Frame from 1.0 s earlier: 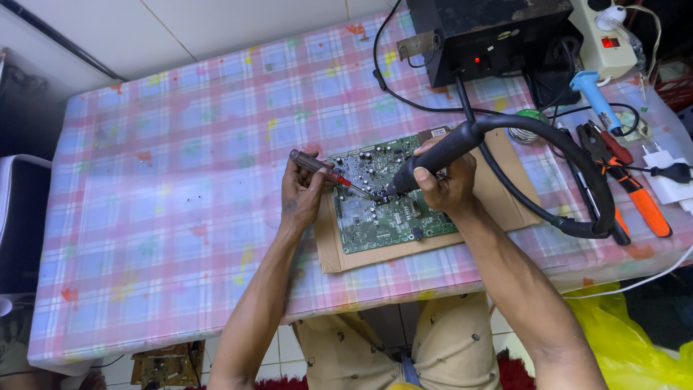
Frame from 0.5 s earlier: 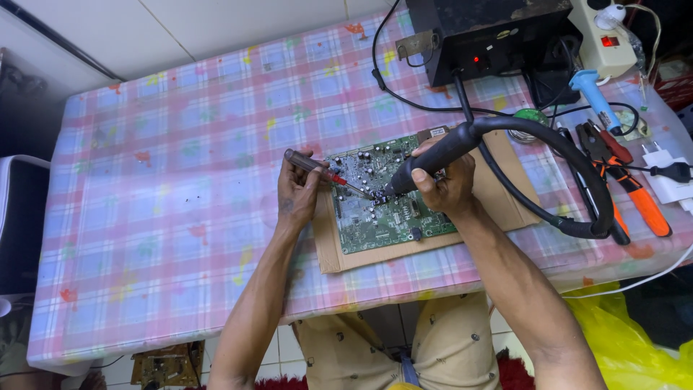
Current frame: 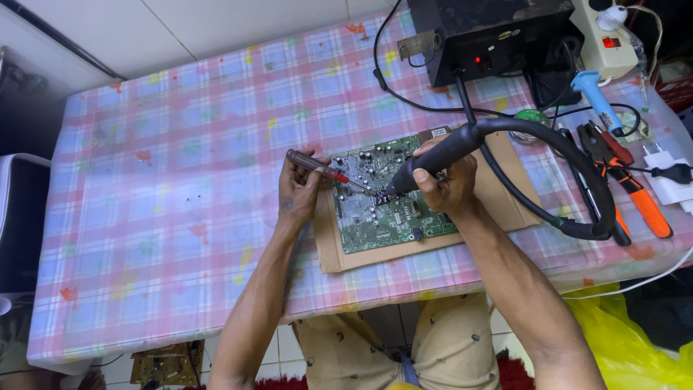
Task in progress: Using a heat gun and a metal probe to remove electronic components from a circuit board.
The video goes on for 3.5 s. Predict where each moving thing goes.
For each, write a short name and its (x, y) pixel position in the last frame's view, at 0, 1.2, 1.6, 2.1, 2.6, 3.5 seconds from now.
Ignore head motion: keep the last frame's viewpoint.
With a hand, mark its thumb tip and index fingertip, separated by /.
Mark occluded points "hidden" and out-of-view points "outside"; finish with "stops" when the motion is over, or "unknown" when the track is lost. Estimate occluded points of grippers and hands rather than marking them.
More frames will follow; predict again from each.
black hot air gun: (435, 158) (431, 158) (462, 132) (483, 120) (483, 122) (433, 151)
red-tipped screwdriver probe: (328, 172) (329, 172) (332, 176) (332, 175) (336, 177) (339, 183)
left hand: (320, 169)/(313, 151) (322, 168)/(314, 151) (323, 169)/(319, 152) (325, 170)/(320, 153) (329, 172)/(306, 145) (329, 173)/(297, 143)
right hand: (419, 170)/(417, 155) (413, 168)/(412, 153) (463, 126)/(452, 122) (503, 104)/(463, 105) (504, 103)/(462, 103) (414, 166)/(423, 128)

